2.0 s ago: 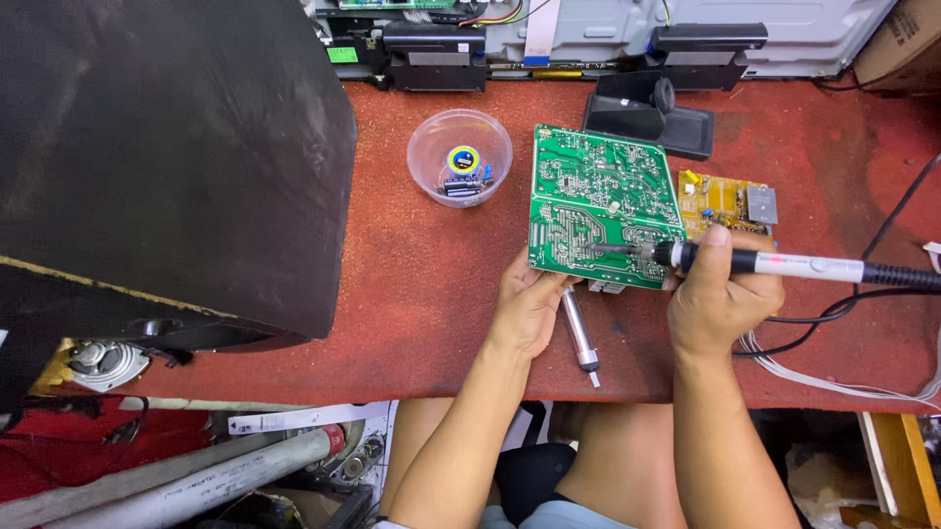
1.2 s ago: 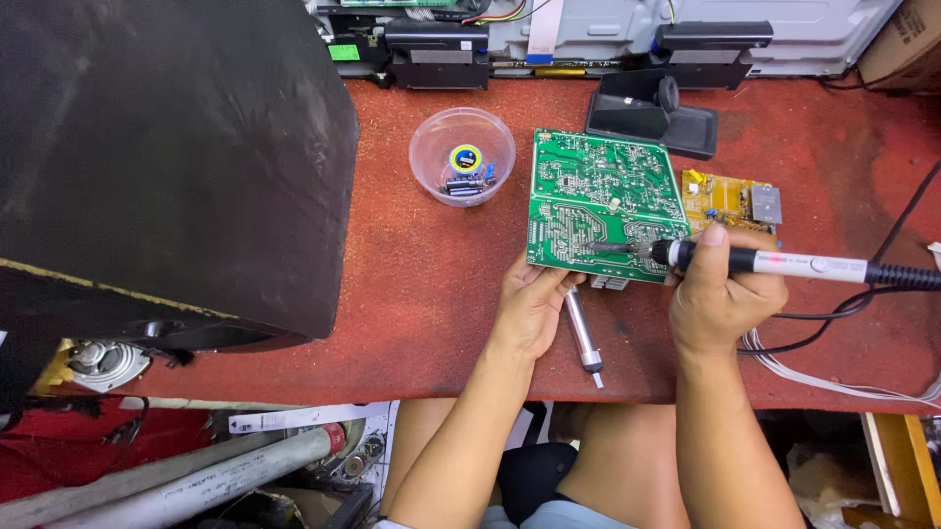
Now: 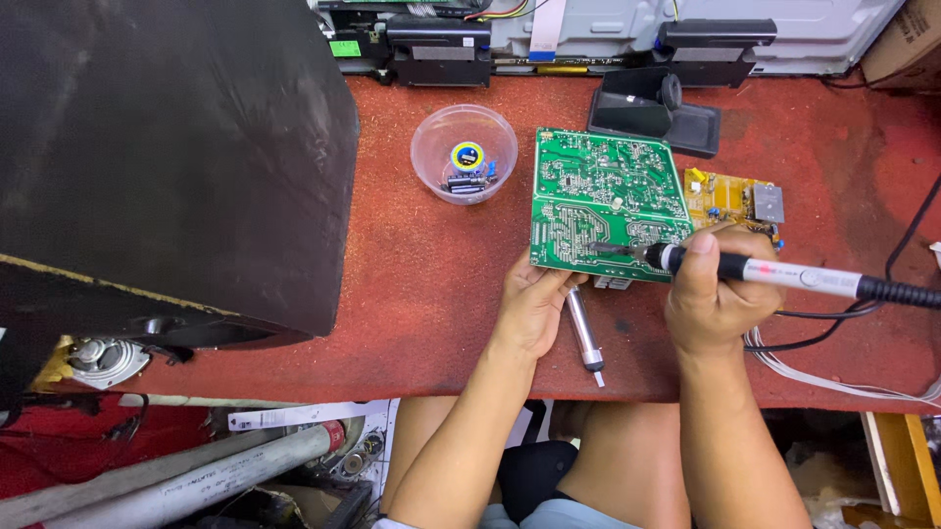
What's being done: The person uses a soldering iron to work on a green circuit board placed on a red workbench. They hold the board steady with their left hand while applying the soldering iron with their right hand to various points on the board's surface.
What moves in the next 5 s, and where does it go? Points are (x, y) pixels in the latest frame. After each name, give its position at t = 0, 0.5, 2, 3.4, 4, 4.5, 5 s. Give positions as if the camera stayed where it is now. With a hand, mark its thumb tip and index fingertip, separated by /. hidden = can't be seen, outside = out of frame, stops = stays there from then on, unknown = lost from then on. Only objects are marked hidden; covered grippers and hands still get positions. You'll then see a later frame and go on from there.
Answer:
white and black soldering iron: (754, 270) (774, 237) (789, 242) (790, 247) (790, 247) (781, 283) (766, 206)
left hand: (571, 265)/(562, 248) (579, 265)/(569, 247) (593, 274)/(569, 222) (594, 274)/(578, 224) (594, 272)/(580, 227) (580, 262)/(566, 232) (593, 246)/(570, 240)
right hand: (706, 234)/(704, 253) (732, 208)/(716, 227) (752, 216)/(738, 243) (756, 220)/(735, 243) (755, 221)/(736, 246) (743, 250)/(732, 258) (719, 178)/(718, 196)

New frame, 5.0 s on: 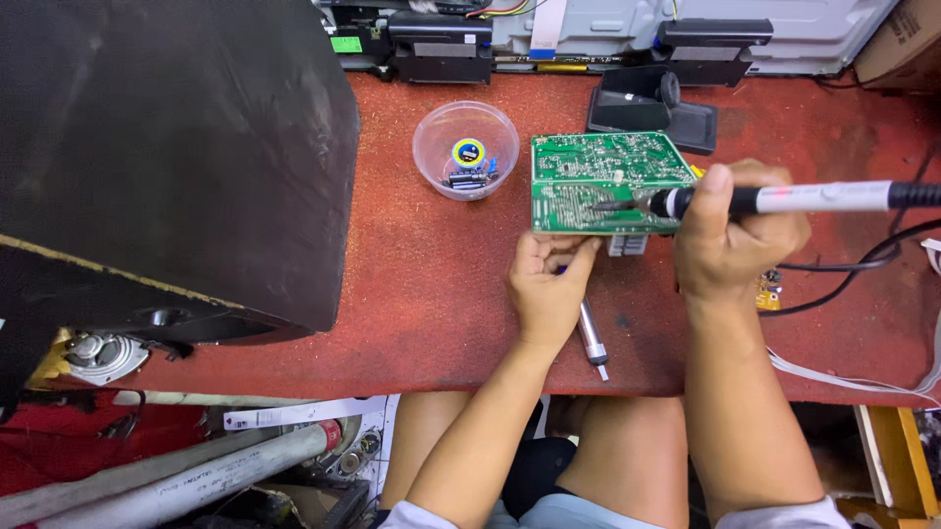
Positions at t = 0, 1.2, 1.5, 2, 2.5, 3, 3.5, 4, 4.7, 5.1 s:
green circuit board: (609, 182) (608, 158) (607, 162) (613, 164) (616, 169) (620, 169) (615, 167) (614, 166) (601, 140) (604, 142)
white and black soldering iron: (766, 198) (768, 114) (764, 132) (780, 159) (780, 175) (792, 184) (778, 185) (780, 180) (768, 70) (766, 74)
left hand: (595, 241)/(572, 234) (578, 195)/(573, 193) (574, 202)/(572, 206) (585, 205)/(579, 214) (584, 211)/(578, 224) (590, 212)/(588, 221) (584, 208)/(578, 223) (586, 207)/(583, 218) (570, 169)/(566, 168) (572, 170)/(566, 172)
right hand: (720, 171)/(719, 189) (725, 86)/(716, 116) (722, 104)/(710, 139) (741, 127)/(722, 157) (741, 145)/(723, 173) (754, 152)/(728, 173) (740, 152)/(722, 175) (739, 146)/(722, 171) (720, 44)/(714, 87) (719, 49)/(711, 88)

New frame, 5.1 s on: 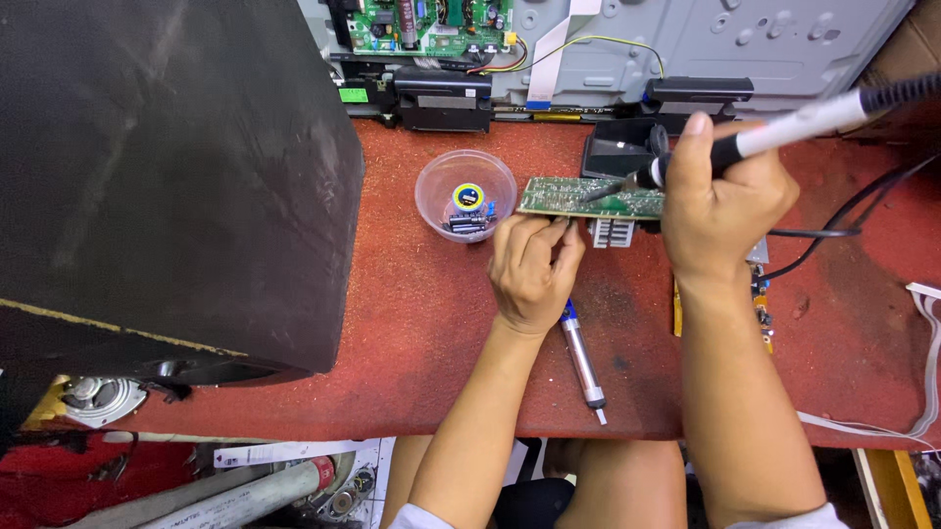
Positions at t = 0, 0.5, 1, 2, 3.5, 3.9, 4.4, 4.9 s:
green circuit board: (598, 198) (602, 226) (607, 246) (611, 258) (608, 256) (608, 256) (604, 243) (585, 237)
white and black soldering iron: (747, 143) (757, 245) (767, 293) (802, 290) (788, 273) (795, 276) (795, 237) (779, 166)
left hand: (569, 223)/(563, 226) (565, 273)/(554, 278) (575, 305)/(571, 296) (590, 321)/(592, 319) (592, 317)/(594, 317) (594, 315)/(598, 314) (586, 294)/(586, 290) (563, 261)/(570, 260)
right hand: (703, 120)/(697, 152) (716, 214)/(708, 229) (725, 261)/(704, 269) (761, 263)/(749, 277) (749, 247)/(722, 268) (756, 251)/(739, 267) (752, 209)/(726, 232) (735, 140)/(713, 176)

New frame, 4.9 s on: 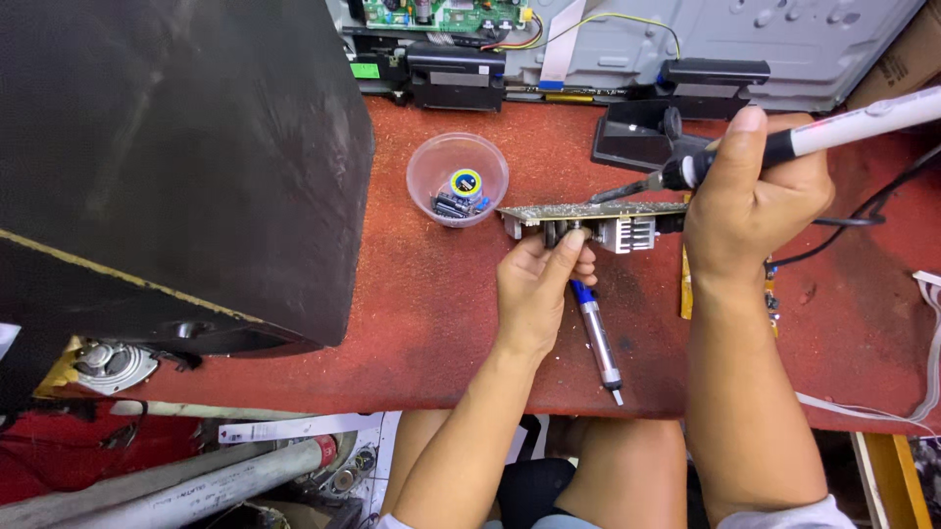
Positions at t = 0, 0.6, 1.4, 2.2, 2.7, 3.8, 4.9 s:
green circuit board: (598, 215) (603, 234) (596, 254) (599, 262) stops
white and black soldering iron: (801, 141) (803, 183) (795, 282) stops
left hand: (576, 238)/(583, 238) (583, 268)/(582, 263) (578, 309)/(580, 289) (583, 321)/(588, 304) (582, 322)/(587, 304) (587, 326)/(591, 310) (585, 328)/(589, 314)
right hand: (758, 114)/(733, 152) (761, 156)/(731, 184) (751, 252)/(731, 264) (750, 258)/(735, 275) (743, 259)/(724, 274) (753, 256)/(734, 273) (745, 257)/(733, 273)

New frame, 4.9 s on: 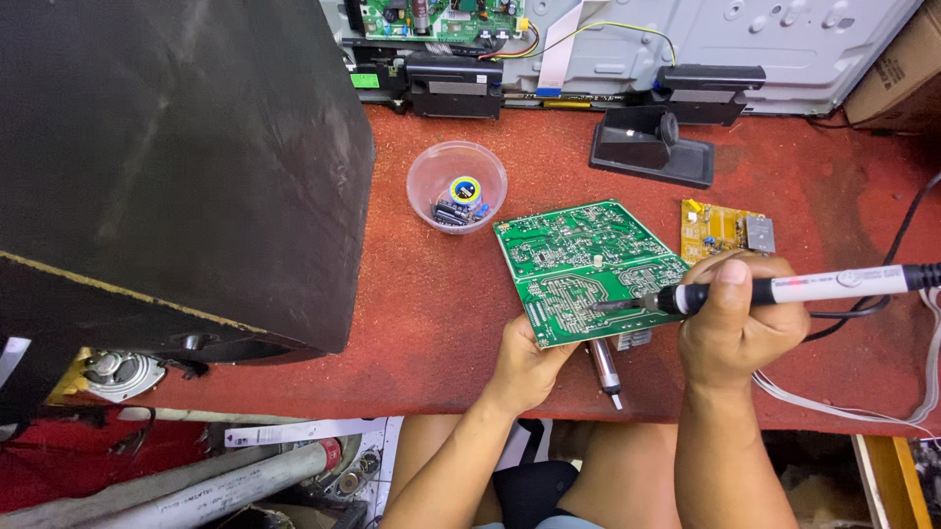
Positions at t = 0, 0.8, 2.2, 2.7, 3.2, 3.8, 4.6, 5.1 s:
green circuit board: (594, 270) (595, 272) (592, 267) (589, 245) (591, 221) (592, 225) (581, 260) (581, 262)
white and black soldering iron: (782, 289) (787, 297) (777, 290) (768, 232) (763, 141) (763, 162) (747, 314) (745, 312)
left hand: (583, 333)/(587, 318) (585, 336)/(589, 319) (579, 326)/(589, 313) (570, 293)/(562, 283) (577, 239)/(559, 234) (565, 247)/(558, 244) (551, 314)/(548, 320) (555, 321)/(512, 328)
right hand: (737, 264)/(725, 280) (741, 273)/(729, 290) (732, 261)/(722, 283) (727, 205)/(704, 223) (719, 120)/(702, 145) (721, 138)/(699, 165) (700, 281)/(686, 296) (696, 281)/(686, 296)

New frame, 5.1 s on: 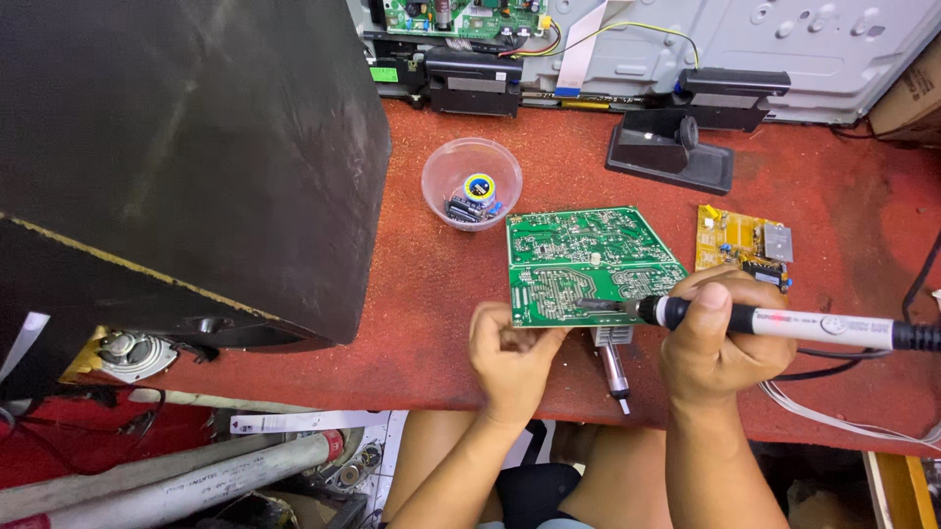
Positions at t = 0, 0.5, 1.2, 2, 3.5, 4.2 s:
white and black soldering iron: (763, 322) (787, 320) (796, 316) (806, 327) (802, 331) (796, 332)
left hand: (565, 323)/(521, 328) (585, 335)/(575, 333) (590, 333)/(590, 338) (587, 345)/(588, 342) (591, 339)/(586, 324) (588, 338)/(583, 322)
right hand: (714, 288)/(702, 302) (743, 288)/(724, 307) (750, 286)/(737, 304) (760, 299)/(744, 315) (756, 303)/(740, 315) (750, 304)/(735, 316)

